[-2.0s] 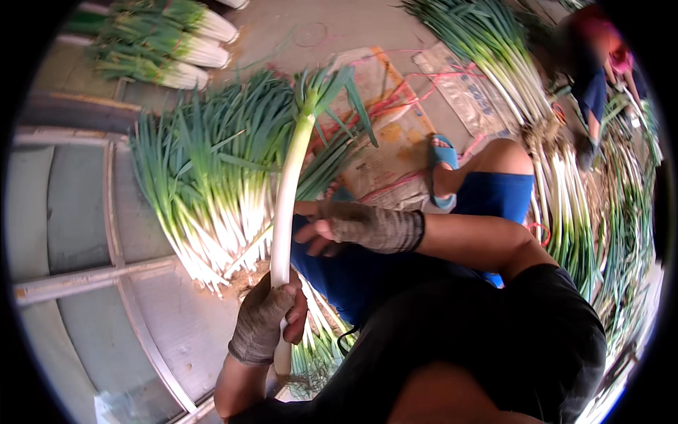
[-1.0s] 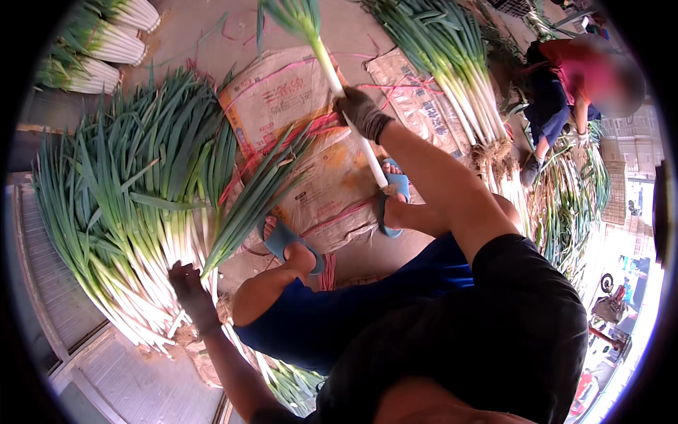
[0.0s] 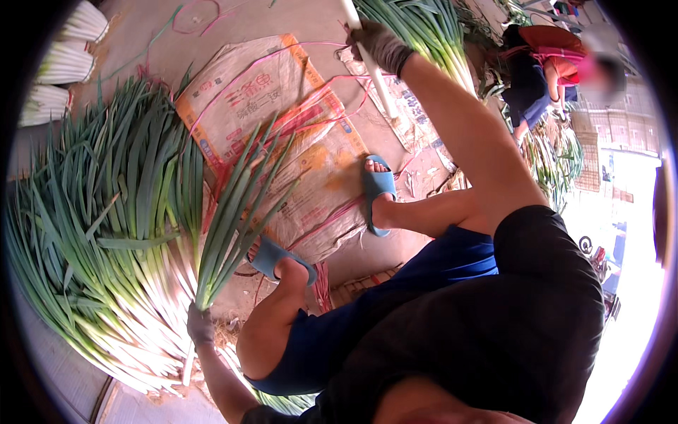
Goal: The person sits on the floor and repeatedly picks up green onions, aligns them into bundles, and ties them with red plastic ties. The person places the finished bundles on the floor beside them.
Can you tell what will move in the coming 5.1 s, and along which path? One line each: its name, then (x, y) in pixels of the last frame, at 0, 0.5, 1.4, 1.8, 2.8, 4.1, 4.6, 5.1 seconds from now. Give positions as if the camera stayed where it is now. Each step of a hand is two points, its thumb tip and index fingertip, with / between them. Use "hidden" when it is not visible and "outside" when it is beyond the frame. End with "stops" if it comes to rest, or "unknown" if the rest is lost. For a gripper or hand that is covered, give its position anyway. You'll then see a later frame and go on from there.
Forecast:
green onion: (355, 23) (356, 84) (394, 29) (392, 80) (379, 95) stops
green onion: (203, 297) (168, 322) (120, 183) (151, 139) (375, 101) (369, 101) stops
green onion: hidden hidden hidden hidden (200, 272) (195, 319) (187, 396) (269, 117)
left hand: (205, 310)/(195, 299) (190, 345)/(182, 338) (145, 195)/(148, 187) (144, 105)/(149, 96) (270, 345)/(264, 344) (236, 413)/(224, 404) outside (336, 239)/(330, 237)
right hand: (348, 32)/(345, 31) (366, 128)/(368, 125) (402, 50)/(399, 46) (400, 119)/(402, 109) (401, 143)/(403, 147) (356, 369)/(334, 360) outside (290, 149)/(284, 138)

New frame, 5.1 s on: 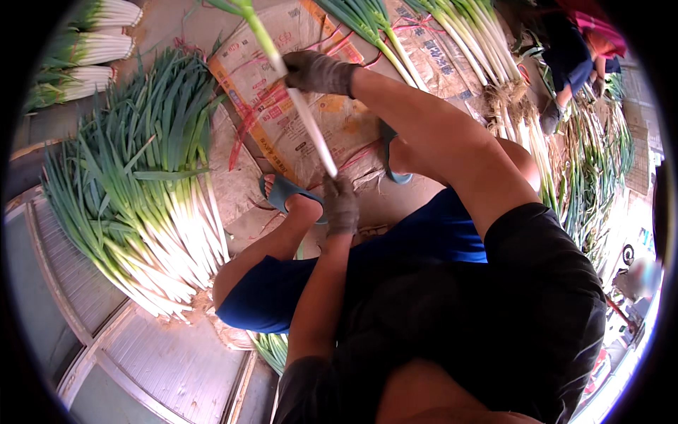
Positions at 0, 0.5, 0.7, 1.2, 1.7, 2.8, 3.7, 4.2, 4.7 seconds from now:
green onion: (278, 64) (319, 88) (315, 83) (315, 83) (315, 83) (315, 83) (315, 90) (308, 80) (304, 78)
red plastic tie: (254, 58) (254, 58) (254, 58) (261, 60) (263, 63) (279, 80) (274, 74) stops
left hand: (339, 173)/(337, 173) (299, 133)/(288, 128) (301, 131)/(298, 129) (246, 122)/(242, 111) (250, 77)/(252, 70) (254, 101)/(254, 92) (277, 118)/(266, 105) (321, 185)/(320, 182) (242, 219)/(235, 212)
right hand: (284, 83)/(283, 77) (332, 113)/(332, 102) (336, 83)/(335, 72) (327, 49)/(320, 45) (308, 20)/(313, 20) (323, 52)/(325, 49) (324, 107)/(326, 98) (338, 116)/(340, 102) (365, 85)/(362, 71)

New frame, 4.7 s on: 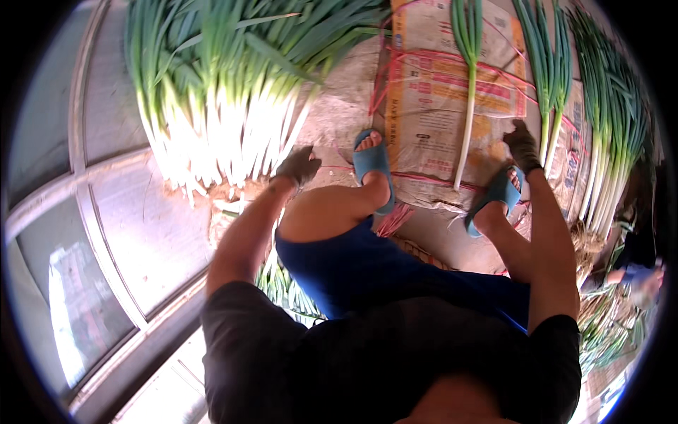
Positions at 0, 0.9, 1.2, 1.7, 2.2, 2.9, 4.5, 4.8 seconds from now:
green onion: (471, 85) (471, 85) (471, 85) (471, 85) (471, 85) (471, 85) (471, 85) (464, 105)
green onion: (312, 98) (312, 98) (313, 102) (343, 99) (304, 154) (391, 161) (470, 108) (473, 107)
left hand: (317, 161)/(312, 148) (256, 181)/(242, 175) (276, 174)/(269, 165) (321, 179)/(323, 184) (282, 287)/(286, 290) (313, 344)/(297, 321) (448, 203)/(445, 206) (448, 182)/(444, 180)
right hand: (505, 133)/(511, 120) (559, 176)/(556, 156) (555, 176)/(553, 157) (560, 195)/(559, 173) (525, 230)/(520, 202) (351, 308)/(360, 270) (464, 119)/(473, 105) (460, 148)/(468, 134)

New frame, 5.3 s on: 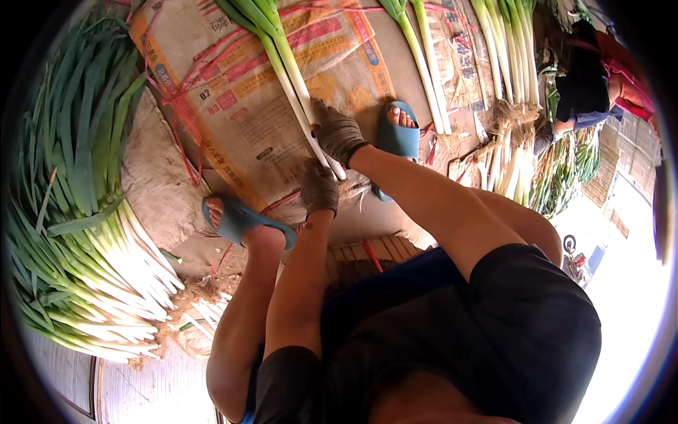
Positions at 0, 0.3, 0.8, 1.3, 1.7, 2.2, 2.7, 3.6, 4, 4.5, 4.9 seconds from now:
green onion: (278, 64) (264, 67) stops
green onion: hidden hidden hidden (84, 358) (84, 358) (79, 353) (81, 309) (166, 174) stops
green onion: hidden hidden (77, 326) (77, 326) (77, 326) (77, 326) (77, 326) (77, 326) (78, 317) (95, 380) outside
left hand: (325, 167)/(319, 165) (294, 157)/(284, 147) (212, 275)/(213, 272) (144, 326)/(141, 331) (127, 344)/(125, 353) (122, 353)/(116, 355) (173, 311)/(161, 317) (166, 271)/(154, 276) (142, 311)/(137, 316) (167, 344)/(170, 331) outside/(201, 421)
right hand: (313, 127)/(315, 102) (327, 115)/(323, 97) (354, 97)/(350, 75) (344, 123)/(330, 101) (383, 115)/(367, 102) (354, 112)/(360, 113) (342, 150)/(331, 139) (384, 157)/(375, 150) (383, 144)/(378, 139) (339, 176)/(324, 159) (202, 422)/(181, 387)

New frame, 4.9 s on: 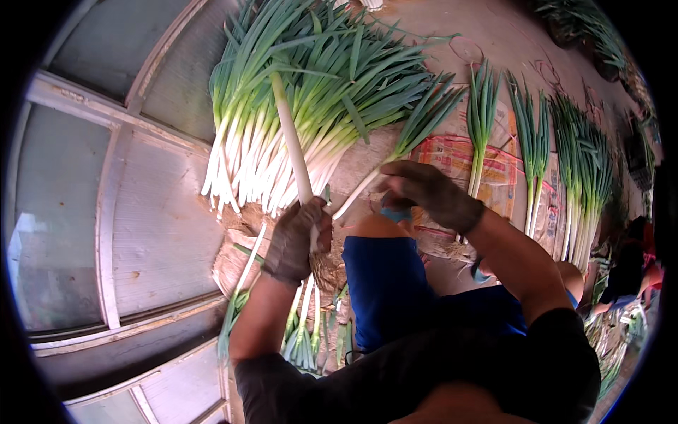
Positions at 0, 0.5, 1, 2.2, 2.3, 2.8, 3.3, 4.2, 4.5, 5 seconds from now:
green onion: (481, 159) (481, 159) (481, 159) (481, 159) (481, 159) (479, 175) (477, 181) (483, 160) stops
green onion: (284, 111) (344, 240) (418, 223) (465, 160) (473, 162) (468, 164) (463, 170) (476, 160) stops
left hand: (316, 199)/(325, 207) (324, 378)/(323, 374) (272, 393)/(265, 380) (445, 250)/(438, 249) (449, 250)/(442, 248) (463, 220)/(453, 218) (465, 218)/(456, 220) (350, 199)/(339, 191) (289, 221)/(272, 209) (271, 157)/(266, 147)
right hand: (393, 182)/(383, 174) (311, 219)/(307, 227) (392, 285)/(383, 285) (461, 164)/(466, 160) (472, 168)/(478, 161) (469, 213)/(475, 204) (471, 213)/(476, 204) (544, 211)/(542, 212) (539, 226)/(546, 225) (549, 205)/(547, 191)

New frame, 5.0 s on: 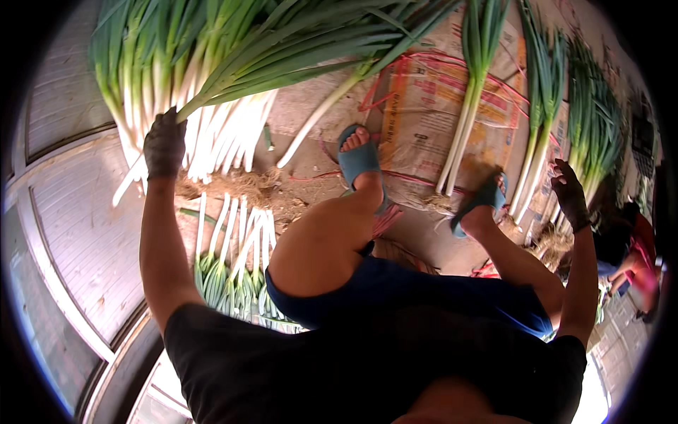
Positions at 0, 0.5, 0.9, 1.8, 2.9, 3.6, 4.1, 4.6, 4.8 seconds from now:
green onion: (199, 102) (337, 105) (334, 93) (332, 87) stops
green onion: hidden hidden hidden (235, 162) (629, 129) (472, 118) (477, 116) (489, 113) (489, 111)
left hand: (182, 120)/(173, 110) (333, 126)/(318, 110) (328, 102)/(317, 91) (225, 186)/(239, 195) (533, 203)/(528, 204) (447, 205)/(447, 209) (458, 201)/(453, 205) (462, 190)/(466, 201) (464, 192)/(460, 201)
right hand: (556, 179)/(557, 161) (566, 212)/(567, 193) (565, 217)/(566, 200) (562, 218)/(564, 200) (632, 122)/(621, 106) (473, 123)/(477, 111) (471, 121)/(475, 117) (478, 108)/(478, 108) (477, 108)/(478, 108)

